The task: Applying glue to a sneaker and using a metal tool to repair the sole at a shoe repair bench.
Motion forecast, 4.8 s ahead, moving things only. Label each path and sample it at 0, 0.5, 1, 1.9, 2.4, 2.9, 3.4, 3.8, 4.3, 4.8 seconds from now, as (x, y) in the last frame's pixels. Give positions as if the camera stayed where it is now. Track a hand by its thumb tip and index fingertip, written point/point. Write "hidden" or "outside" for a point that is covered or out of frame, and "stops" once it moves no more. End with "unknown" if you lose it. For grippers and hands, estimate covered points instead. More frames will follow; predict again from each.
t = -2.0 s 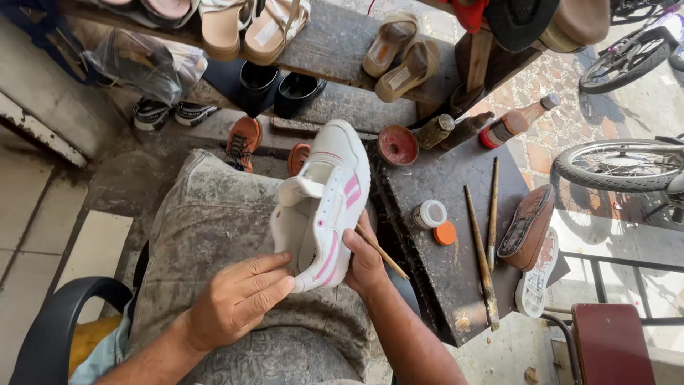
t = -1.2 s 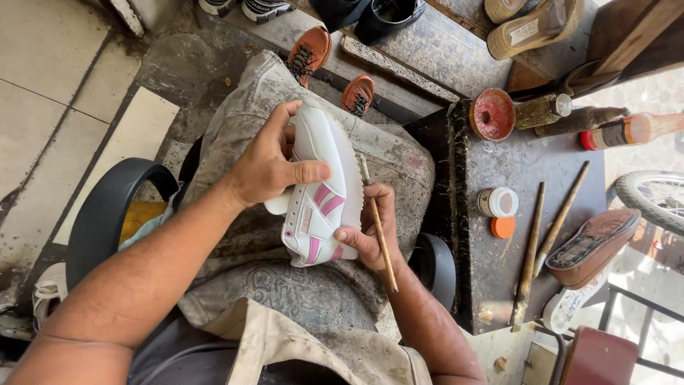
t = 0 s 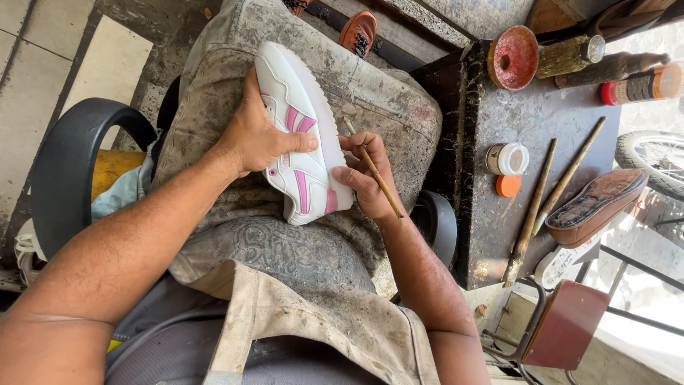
white and pink sneaker: (301, 139) (316, 116) (288, 114) (261, 145) (263, 144) (258, 143) (262, 172) (251, 188) (261, 171) (289, 95)
short wooden glue brush: (375, 171) (428, 183) (426, 177) (379, 182) (375, 186) (360, 204) (459, 268) (508, 223) (499, 238) (499, 238)
left hand: (313, 144)/(270, 72) (326, 134)/(370, 90) (321, 133)/(361, 127) (295, 183)/(302, 178) (302, 187)/(302, 181) (294, 180)/(299, 173) (251, 206)/(300, 166) (278, 213)/(299, 142) (285, 165)/(305, 141) (276, 87)/(285, 85)
right hand: (336, 173)/(351, 148) (403, 167)/(403, 137) (392, 171)/(409, 152) (332, 185)/(347, 158) (327, 182)/(343, 165) (314, 228)/(341, 175) (479, 247)/(457, 223) (505, 225)/(528, 227) (437, 210)/(441, 210) (439, 191)/(439, 199)

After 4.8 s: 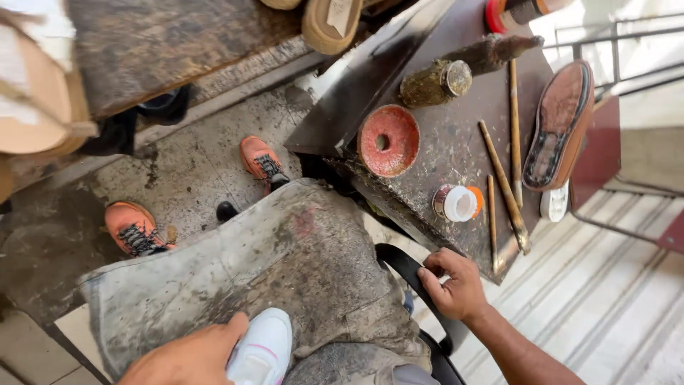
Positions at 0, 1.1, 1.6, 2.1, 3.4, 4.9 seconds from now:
white and pink sneaker: (254, 358) outside (221, 362) (237, 336) outside outside
long metal tool with orange-striped tip: hidden hidden hidden hidden (422, 250) (406, 281)
wooden workbench drawer: (401, 214) (401, 214) (390, 211) (387, 217) (359, 231) (362, 224)
left hand: outside/(239, 332) outside/(194, 354) unknown
right hand: (420, 270)/(426, 274) (409, 262)/(402, 246) (403, 236)/(404, 232) (389, 260)/(395, 246) (420, 280)/(423, 270) (394, 303)/(420, 270)

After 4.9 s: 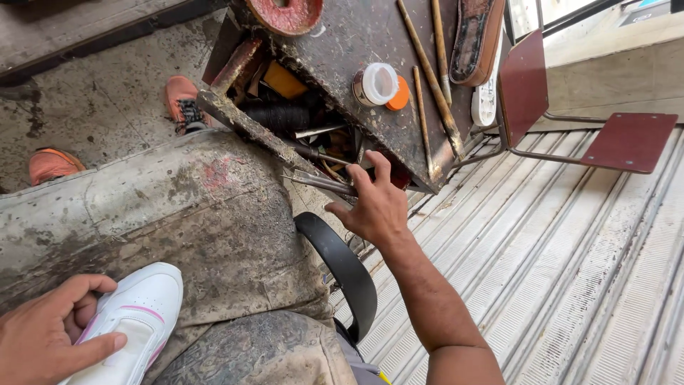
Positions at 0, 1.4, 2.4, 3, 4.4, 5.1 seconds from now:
white and pink sneaker: (123, 337) (131, 288) (198, 232) (201, 182) (186, 138) (215, 104)
long metal tool with orange-striped tip: (337, 185) (375, 156) hidden (275, 187) (314, 162) (426, 212)
wooden workbench drawer: (289, 139) (324, 112) stops
left hand: (119, 340)/(111, 292) (123, 310)/(120, 272) (269, 286)/(270, 283) (258, 228)/(167, 179) (248, 190)/(176, 153) (281, 152)/(222, 122)
right hand: (327, 213)/(349, 169) (370, 142)/(390, 153) (308, 212)/(266, 219) (261, 260)/(239, 171) (292, 187)/(282, 181) (399, 198)/(378, 193)

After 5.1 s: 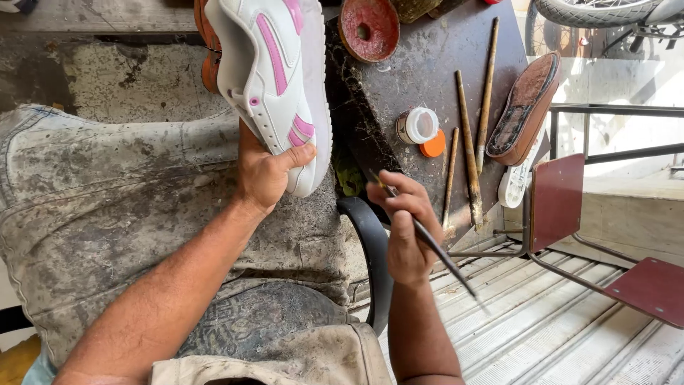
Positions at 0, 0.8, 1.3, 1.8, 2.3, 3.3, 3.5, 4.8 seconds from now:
white and pink sneaker: (278, 86) (251, 131) (260, 117) (253, 130) (253, 130) (249, 140) (249, 142) (254, 138)
long metal tool with orange-striped tip: (425, 235) (374, 196) (381, 189) (374, 196) (372, 198) (355, 211) (354, 208) (390, 194)
left hand: (314, 145)/(276, 104) (315, 217)/(316, 198) (318, 166)/(325, 164) (323, 176)/(315, 168) (313, 180)/(320, 163) (324, 165)/(304, 160) (318, 164)/(297, 163) (319, 173)/(318, 167)
right hand: (404, 213)/(386, 204) (330, 165)/(353, 179) (339, 160)/(360, 171) (332, 167)/(354, 178) (328, 170)/(356, 181) (319, 177)/(347, 187) (316, 176)/(345, 184) (354, 165)/(372, 174)

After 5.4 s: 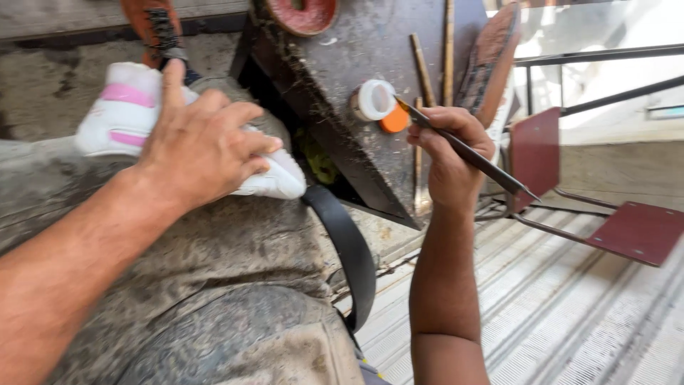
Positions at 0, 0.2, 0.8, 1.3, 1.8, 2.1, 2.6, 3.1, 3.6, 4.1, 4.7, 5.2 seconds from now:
long metal tool with orange-striped tip: (465, 150) (463, 125) (434, 92) (457, 108) (436, 122) (507, 171) (368, 192) (360, 191) (357, 190) (354, 197) (354, 206) (349, 205)
right hand: (418, 134)/(429, 120) (421, 119)/(423, 108) (405, 100)/(398, 90) (430, 109)/(438, 97) (415, 122)/(419, 114) (494, 180)/(506, 169) (318, 179)/(324, 174) (309, 176)/(314, 175) (303, 173)/(308, 174) (300, 176)/(305, 176) (302, 181)/(308, 181) (296, 179)/(301, 180)

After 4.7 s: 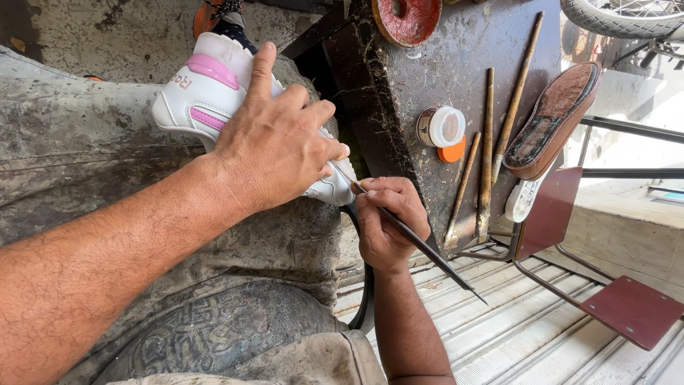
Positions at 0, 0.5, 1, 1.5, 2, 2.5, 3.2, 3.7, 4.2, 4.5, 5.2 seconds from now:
long metal tool with orange-striped tip: (411, 234) (406, 232) (407, 240) (406, 236) (404, 246) (539, 172) (520, 136) (512, 157) (460, 220) (425, 223) (418, 219)
right hand: (362, 194)/(370, 197) (356, 191)/(363, 194) (358, 194)/(365, 199) (356, 194)/(366, 198) (355, 194)/(362, 200) (493, 149)/(495, 145) (476, 131)/(482, 124) (481, 147)/(491, 143) (425, 212)/(444, 205) (383, 200)/(391, 200) (374, 195)/(380, 196)

